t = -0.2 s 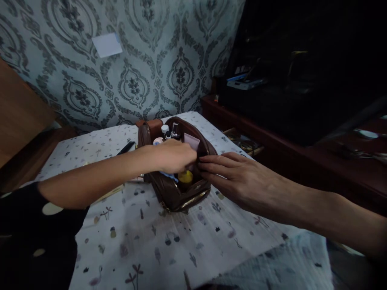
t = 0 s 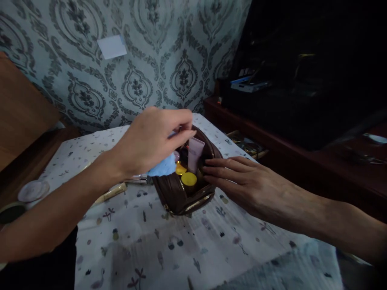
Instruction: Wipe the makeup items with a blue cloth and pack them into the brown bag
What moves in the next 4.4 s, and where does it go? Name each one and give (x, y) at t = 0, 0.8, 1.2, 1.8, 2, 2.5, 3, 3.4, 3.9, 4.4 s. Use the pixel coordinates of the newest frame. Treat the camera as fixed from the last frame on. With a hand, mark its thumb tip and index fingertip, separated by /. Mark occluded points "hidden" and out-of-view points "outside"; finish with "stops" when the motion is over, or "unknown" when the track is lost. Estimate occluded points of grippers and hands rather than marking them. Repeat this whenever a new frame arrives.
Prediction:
blue cloth: (163, 168) (119, 238) (119, 205) (126, 180) (127, 174) (131, 160) (129, 163) (119, 160) (105, 157) (115, 162)
left hand: (189, 132)/(181, 142) (125, 237)/(130, 223) (116, 206)/(126, 198) (119, 185)/(124, 187) (117, 182)/(121, 184) (133, 161)/(130, 157) (134, 161)/(130, 157) (131, 158)/(130, 158) (107, 152)/(108, 149) (118, 158)/(117, 159)
right hand: (223, 185)/(202, 180) (179, 249)/(150, 249) (135, 215)/(126, 202) (138, 209)/(133, 192) (135, 216)/(126, 201) (131, 214)/(122, 201) (132, 215)/(124, 202) (131, 216)/(124, 202) (134, 211)/(124, 201) (134, 208)/(125, 200)

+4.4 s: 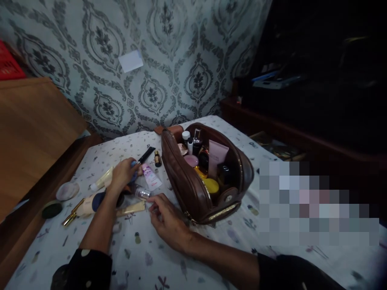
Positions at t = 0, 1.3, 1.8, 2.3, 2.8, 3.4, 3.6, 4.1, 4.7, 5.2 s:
blue cloth: (134, 167) (133, 163) (142, 176) (149, 206) (150, 203) (121, 195) (117, 193) (117, 194) (116, 194) (114, 188)
black tube with silver cap: (145, 155) (143, 155) (149, 168) (156, 178) (147, 178) (144, 198) (144, 194) (145, 194) (145, 194) (143, 191)
left hand: (137, 163)/(136, 164) (137, 160)/(134, 162) (145, 175)/(139, 178) (156, 206)/(152, 202) (144, 202)/(152, 198) (123, 183)/(127, 184) (119, 181)/(122, 186) (117, 180)/(120, 188) (116, 181)/(120, 188) (113, 183)/(118, 182)
right hand: (155, 213)/(146, 205) (155, 215)/(148, 206) (150, 195)/(150, 196) (149, 196)/(152, 194) (143, 208)/(148, 200) (138, 223)/(140, 211) (141, 209)/(147, 215) (141, 215)/(154, 207) (144, 204)/(153, 219) (142, 206)/(151, 214)

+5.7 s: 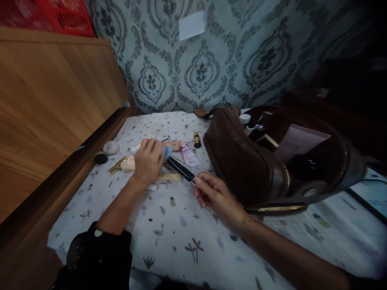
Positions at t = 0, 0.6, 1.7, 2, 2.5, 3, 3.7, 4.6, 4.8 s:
blue cloth: (167, 152) (179, 170) (167, 180) (159, 181) (177, 190) (165, 181) (155, 192) (161, 211) (159, 210)
black tube with silver cap: (180, 168) (184, 177) (180, 180) (179, 182) (180, 181) (180, 179) (178, 186) (166, 211) (171, 199)
left hand: (166, 148)/(164, 151) (179, 165)/(175, 166) (172, 185)/(170, 182) (169, 177)/(164, 179) (183, 201)/(181, 193) (166, 187)/(169, 186) (173, 205)/(172, 196) (191, 192)/(190, 200) (191, 211)/(190, 208)
right hand: (192, 176)/(197, 188) (190, 179)/(197, 187) (191, 181)/(194, 182) (191, 179)/(195, 181) (182, 188)/(187, 187) (193, 174)/(197, 176) (192, 181)/(194, 179) (183, 194)/(181, 188) (182, 192)/(183, 189)

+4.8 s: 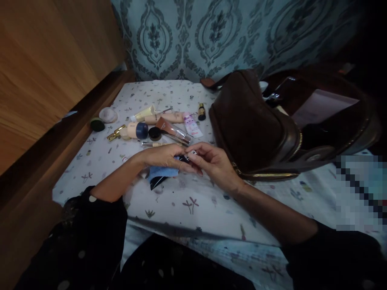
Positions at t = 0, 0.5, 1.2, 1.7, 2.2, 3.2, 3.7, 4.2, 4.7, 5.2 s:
blue cloth: (163, 172) (156, 172) (171, 167) (183, 166) (188, 154) (192, 154) (195, 153) (240, 139) (253, 140) (254, 140)
black tube with silver cap: (175, 163) (186, 157) (198, 155) (231, 155) (216, 146) (203, 150) (213, 146) outside (344, 77) (299, 107)
left hand: (195, 172)/(192, 171) (185, 170)/(178, 169) (195, 168)/(195, 162) (200, 137)/(186, 161) (201, 117)/(189, 138) unknown
right hand: (189, 155)/(188, 154) (200, 144)/(201, 152) (235, 150)/(230, 149) (295, 175)/(299, 177) (243, 166)/(247, 168) (217, 166)/(215, 167) (238, 165)/(232, 166) unknown

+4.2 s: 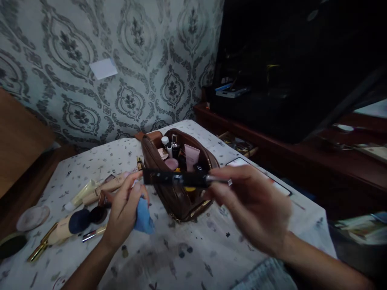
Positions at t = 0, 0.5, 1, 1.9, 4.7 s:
blue cloth: (143, 216) (156, 206) (157, 206) (154, 169) (181, 201)
black tube with silver cap: (183, 179) (181, 147) (181, 158) (177, 155) (176, 155)
left hand: (141, 180)/(147, 175) (162, 188)/(170, 174) (163, 187)/(170, 174) (172, 144)/(176, 148) (182, 205)/(193, 204)
right hand: (209, 185)/(209, 177) (184, 131)/(183, 131) (179, 146)/(178, 146) (193, 144)/(191, 142) (209, 208)/(203, 196)

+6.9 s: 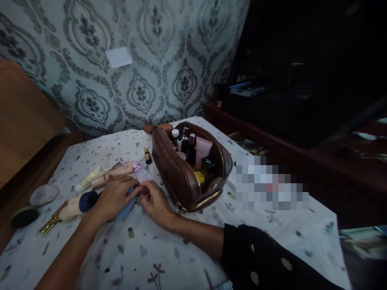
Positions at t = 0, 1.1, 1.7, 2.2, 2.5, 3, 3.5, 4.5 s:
blue cloth: (126, 208) (136, 194) (123, 197) (104, 202) (119, 217) (112, 218) (115, 216) (115, 219)
small pink and purple patterned tube: (141, 173) (138, 172) (149, 172) (138, 197) (139, 224) (134, 225) (144, 219) (134, 209)
left hand: (141, 186)/(139, 189) (137, 175)/(137, 170) (142, 196)/(143, 190) (85, 187)/(100, 183) (124, 197)/(128, 201) (126, 194)/(128, 195) (118, 205)/(128, 197) (123, 188)/(128, 193)
right hand: (143, 197)/(138, 190) (145, 184)/(148, 173) (139, 183)/(139, 180) (129, 195)/(130, 206) (120, 213)/(126, 223) (124, 238)/(123, 227) (124, 210)/(129, 222) (120, 222)/(130, 218)

